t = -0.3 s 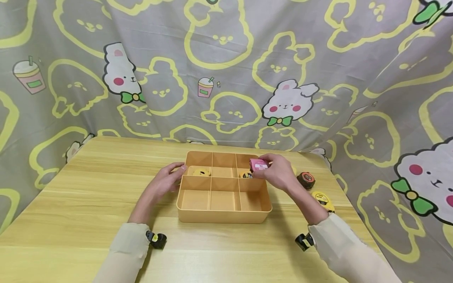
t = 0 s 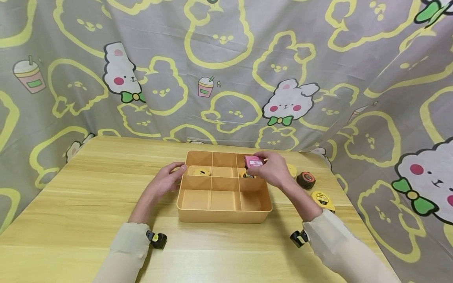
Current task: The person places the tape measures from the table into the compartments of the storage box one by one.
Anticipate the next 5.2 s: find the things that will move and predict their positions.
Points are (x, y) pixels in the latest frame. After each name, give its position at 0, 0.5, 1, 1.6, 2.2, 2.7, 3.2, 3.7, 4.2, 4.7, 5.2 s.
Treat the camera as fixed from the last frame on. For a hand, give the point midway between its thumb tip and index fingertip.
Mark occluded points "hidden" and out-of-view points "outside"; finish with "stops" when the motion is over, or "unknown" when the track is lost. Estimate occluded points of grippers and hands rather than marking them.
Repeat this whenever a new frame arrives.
pink tape measure: (253, 162) (240, 157) (229, 157) (223, 165) (222, 166) stops
right hand: (251, 164) (237, 158) (225, 160) (220, 167) stops

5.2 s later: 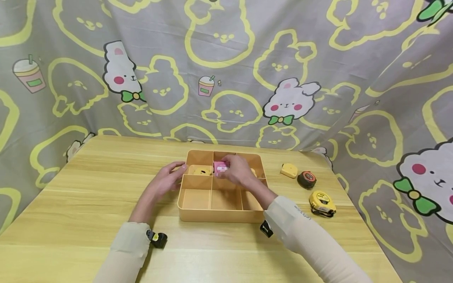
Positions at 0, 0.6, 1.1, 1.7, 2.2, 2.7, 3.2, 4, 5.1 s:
right hand: (218, 169) (217, 169) (218, 169) (226, 161) (219, 167) (216, 172) (215, 172) (218, 173) (249, 158)

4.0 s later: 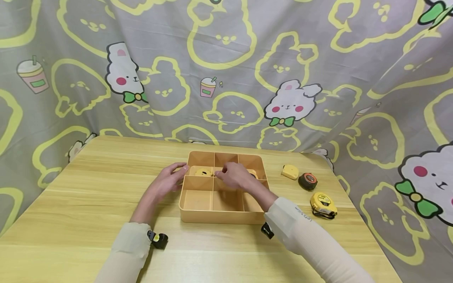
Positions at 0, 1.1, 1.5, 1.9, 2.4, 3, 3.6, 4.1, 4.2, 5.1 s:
right hand: (219, 174) (251, 159) (267, 157) (281, 156) (286, 163) (286, 172) (287, 181) (285, 182) (286, 180) (282, 179)

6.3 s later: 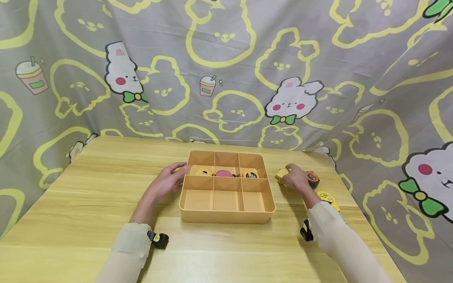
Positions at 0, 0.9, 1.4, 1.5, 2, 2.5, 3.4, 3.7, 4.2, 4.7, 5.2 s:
small plain yellow tape measure: (283, 174) (283, 174) (283, 175) (283, 175) (283, 175) (280, 172) (275, 165) (275, 164) (262, 162) (245, 166) (233, 170)
right hand: (285, 175) (285, 176) (286, 177) (285, 177) (285, 177) (282, 174) (276, 166) (275, 164) (262, 163) (243, 168) (230, 172)

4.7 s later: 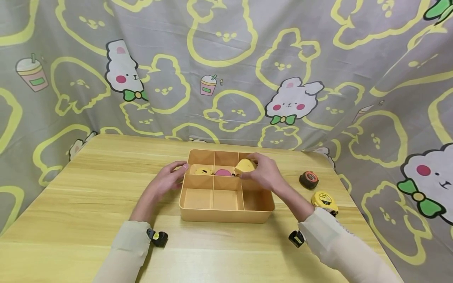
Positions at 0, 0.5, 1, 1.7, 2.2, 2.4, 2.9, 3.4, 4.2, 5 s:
small plain yellow tape measure: (245, 166) (233, 169) (219, 173) (206, 180) (206, 182) (205, 182) (201, 182) (196, 187) (195, 191) (194, 193)
right hand: (243, 167) (230, 171) (217, 176) (204, 181) (202, 184) (201, 184) (198, 184) (191, 190) (190, 193) (187, 197)

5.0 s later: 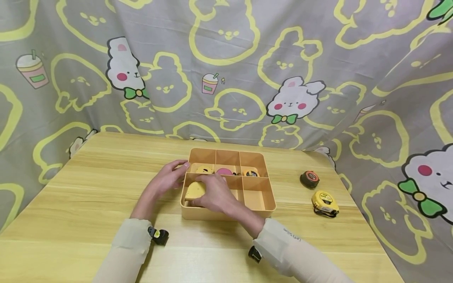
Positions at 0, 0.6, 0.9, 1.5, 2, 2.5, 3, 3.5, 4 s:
right hand: (188, 195) (190, 197) (190, 198) (195, 192) (195, 191) (196, 184) (203, 178) (209, 176) (219, 171)

